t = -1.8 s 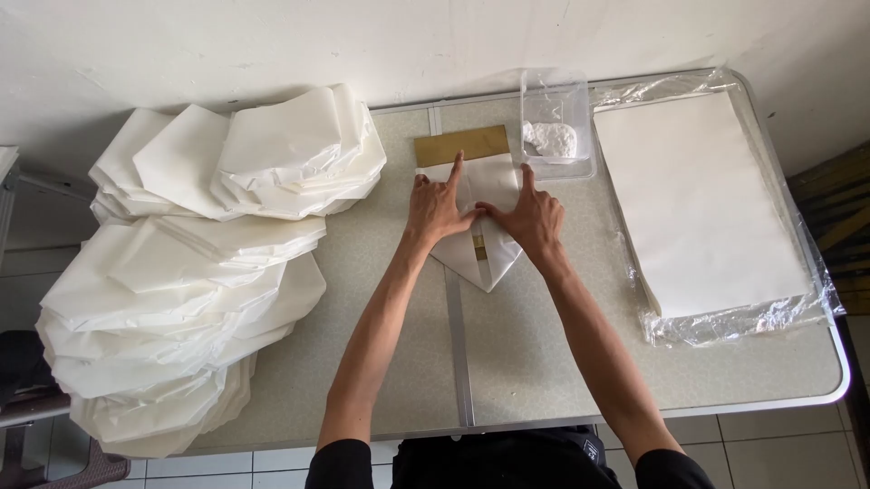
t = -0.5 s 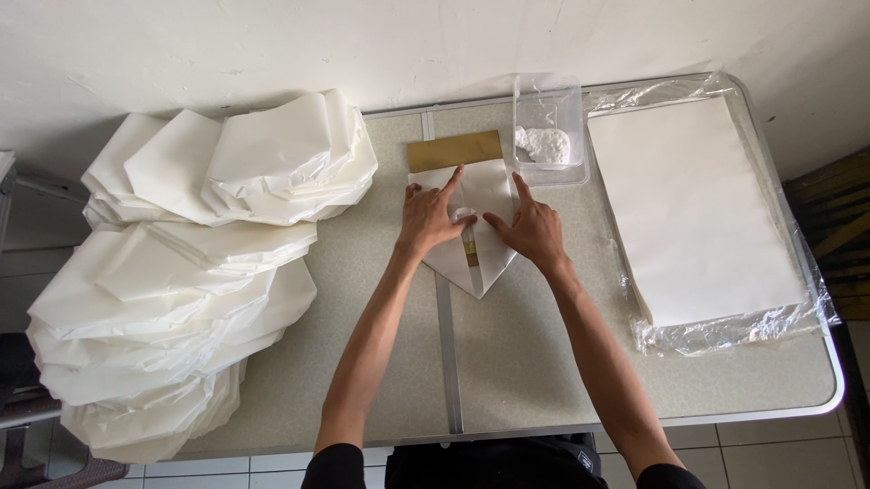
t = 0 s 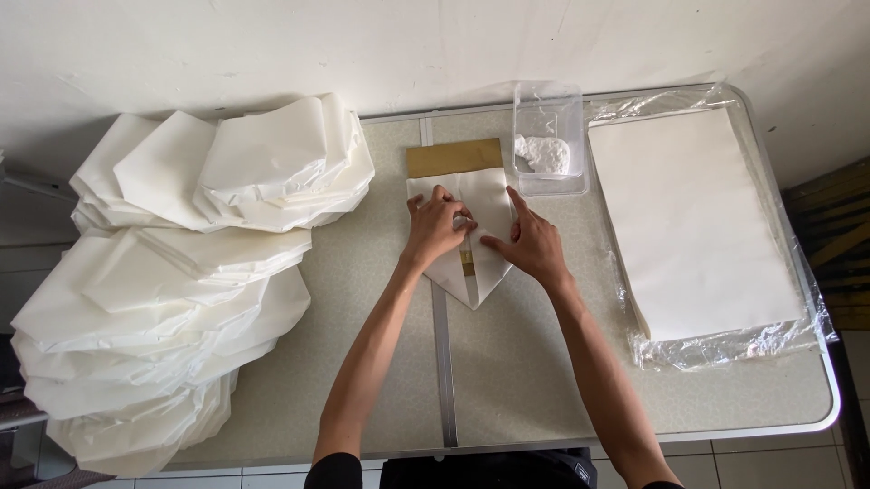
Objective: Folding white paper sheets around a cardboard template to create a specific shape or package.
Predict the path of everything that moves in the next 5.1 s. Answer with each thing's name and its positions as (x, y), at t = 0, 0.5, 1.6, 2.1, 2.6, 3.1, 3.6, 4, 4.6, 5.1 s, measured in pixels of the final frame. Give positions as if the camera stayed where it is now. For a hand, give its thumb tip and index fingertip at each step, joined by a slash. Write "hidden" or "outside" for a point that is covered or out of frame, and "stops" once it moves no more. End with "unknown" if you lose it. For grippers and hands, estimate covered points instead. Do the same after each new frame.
left hand: (475, 226)/(468, 219) (478, 207)/(462, 187) (474, 225)/(464, 186) (484, 226)/(464, 182) (482, 199)/(464, 177) (449, 252)/(442, 210) (447, 254)/(436, 217) (440, 242)/(435, 236) (438, 243)/(442, 226) (441, 244)/(443, 240)
right hand: (483, 242)/(510, 191) (471, 217)/(513, 178) (470, 303)/(502, 229) (478, 272)/(500, 211) (457, 304)/(484, 214) (456, 290)/(486, 212) (469, 223)/(472, 203) (488, 236)/(489, 228) (484, 243)/(487, 235) (489, 244)/(492, 235)

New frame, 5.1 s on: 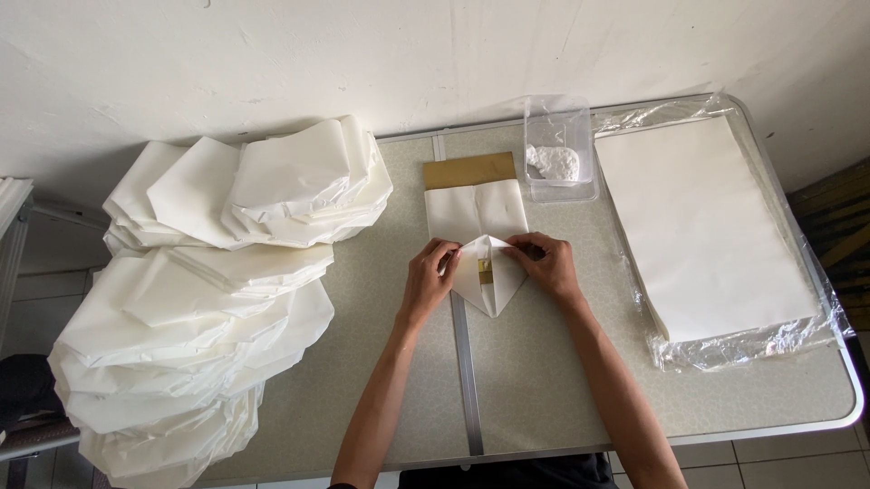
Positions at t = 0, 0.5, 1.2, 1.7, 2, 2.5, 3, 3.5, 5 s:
left hand: (461, 253)/(462, 250) (464, 263)/(472, 261) (471, 267)/(473, 257) (468, 265)/(468, 262) (484, 283)/(472, 277) (507, 319)/(500, 305) (501, 314)/(505, 308) (506, 326)/(508, 307) (493, 315)/(490, 305)
right hand: (507, 252)/(510, 243) (510, 255)/(507, 251) (493, 264)/(497, 243) (488, 265)/(482, 248) (491, 266)/(484, 252) stops

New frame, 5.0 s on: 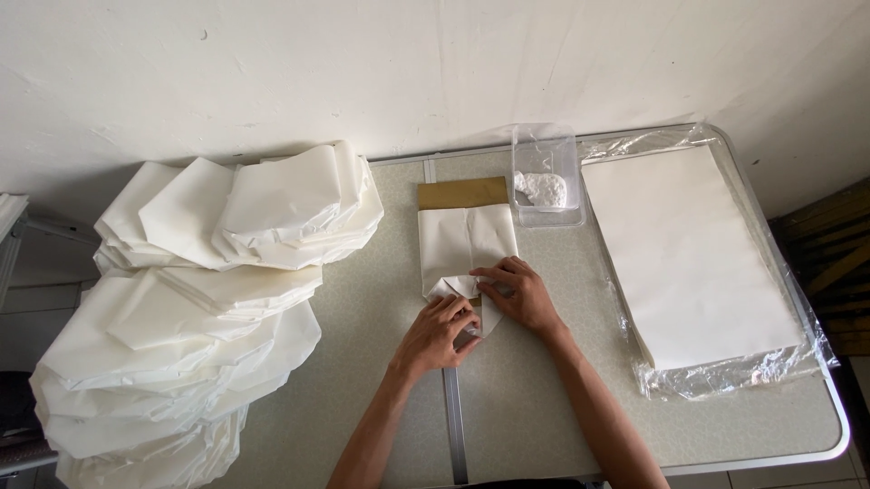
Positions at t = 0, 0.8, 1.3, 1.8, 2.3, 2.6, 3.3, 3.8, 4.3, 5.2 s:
left hand: (476, 339)/(473, 328) (489, 348)/(479, 305) (481, 321)/(473, 322) (477, 327)/(477, 324) (486, 325)/(485, 324) (486, 314)/(486, 316) (472, 296)/(451, 264) (472, 299)/(460, 283) (479, 309)/(474, 293) (460, 292)/(447, 276)
right hand: (480, 286)/(474, 273) (480, 285)/(475, 271) (478, 286)/(474, 272) (479, 286)/(475, 273) (480, 285)/(475, 271) (479, 285)/(475, 272) (474, 296)/(470, 269) (483, 292)/(481, 259) (487, 297)/(485, 293) (477, 319)/(483, 309)

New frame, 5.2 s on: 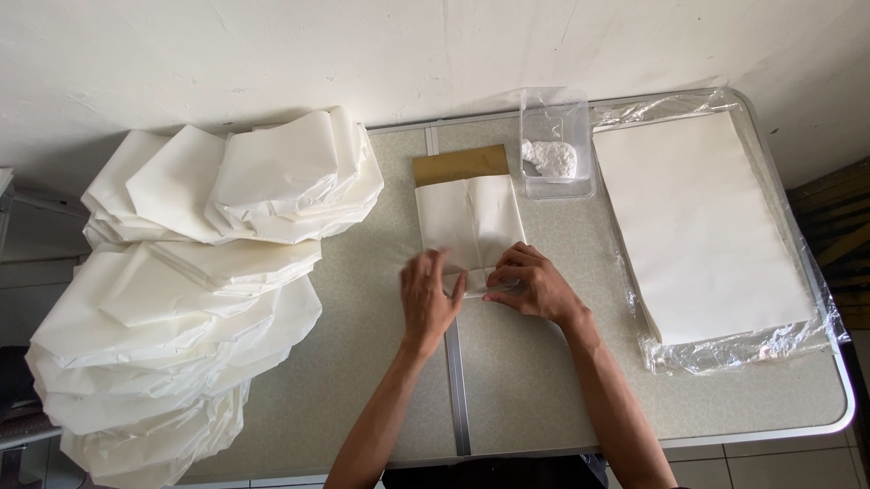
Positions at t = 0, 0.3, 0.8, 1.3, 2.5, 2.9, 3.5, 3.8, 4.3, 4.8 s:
yellow-brown cardboard template: (461, 166) (469, 169) (449, 186) (418, 171) (409, 250) (367, 251) (473, 285) (484, 307) stops
folded white paper bag: (472, 235) (477, 238) (473, 254) (462, 230) (491, 245) (516, 240) (552, 186) (533, 187) (444, 224) (449, 219)
left hand: (465, 270)/(452, 254) (465, 275)/(428, 251) (452, 270)/(440, 278) (440, 273)/(432, 261) (404, 281)/(390, 275) (290, 279)/(286, 262) (426, 253)/(404, 249) (455, 267)/(436, 239) (452, 278)/(455, 268) (468, 313)/(459, 258)
right hand: (483, 298)/(489, 287) (489, 291)/(499, 293) (491, 288)/(510, 303) (515, 246)/(528, 208) (551, 229)/(543, 211) (567, 224)/(560, 212) (601, 232)/(617, 217) (560, 246)/(576, 233) (486, 291)/(475, 252) (493, 228)/(503, 189)

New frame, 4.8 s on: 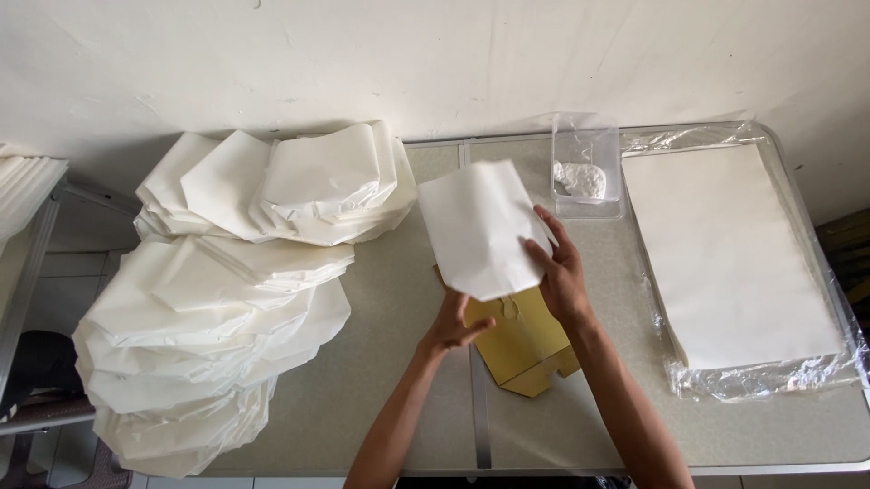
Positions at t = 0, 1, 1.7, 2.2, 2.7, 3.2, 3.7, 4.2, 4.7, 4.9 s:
yellow-brown cardboard template: (517, 326) (507, 302) (519, 302) (515, 307) (449, 269) (465, 259) (489, 266) (513, 261) stops
folded white paper bag: (483, 231) (320, 149) stops
white paper sheet: (727, 254) (727, 254) (737, 256) (694, 237) (555, 241) (557, 259) (514, 343) stops
left hand: (495, 324)/(488, 270) (506, 303)/(467, 261) (497, 292)/(470, 256) (499, 297)/(467, 274) (410, 268)/(404, 251) (429, 261)/(416, 244) (457, 269)/(443, 268) (462, 276)/(447, 292) (477, 279)/(458, 252) (477, 279)/(457, 253)
right hand: (527, 241)/(537, 205) (483, 206)/(474, 188) (640, 241)/(647, 232) (643, 247)/(640, 246) (516, 300)/(512, 303) (535, 276)/(524, 271) (522, 281)/(535, 244) (550, 262)/(557, 238) stops

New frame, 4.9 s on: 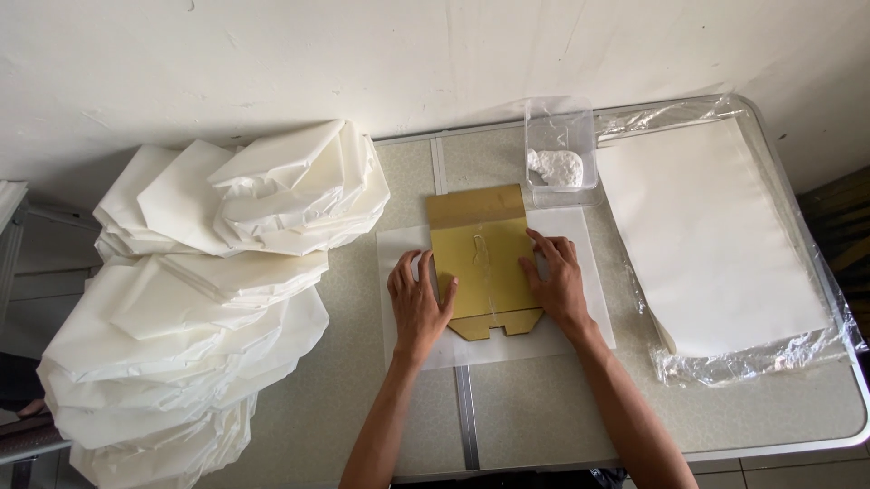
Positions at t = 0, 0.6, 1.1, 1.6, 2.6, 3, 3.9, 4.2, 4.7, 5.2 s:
yellow-brown cardboard template: (484, 262) (475, 266) (474, 266) (474, 266) (472, 264) (472, 267) (459, 265) (459, 266) (466, 266) (457, 267)
white paper sheet: (496, 345) (496, 345) (496, 345) (496, 345) (484, 353) (470, 357) (495, 309) (497, 311) (503, 313) (491, 311)
right hand: (524, 259)/(530, 230) (520, 263)/(524, 232) (520, 263)/(524, 232) (518, 264)/(523, 234) (545, 262)/(555, 228) (523, 250)/(532, 215) (491, 266)/(492, 241) (478, 279)/(491, 246) (494, 261)/(494, 255) (485, 263)/(481, 251)

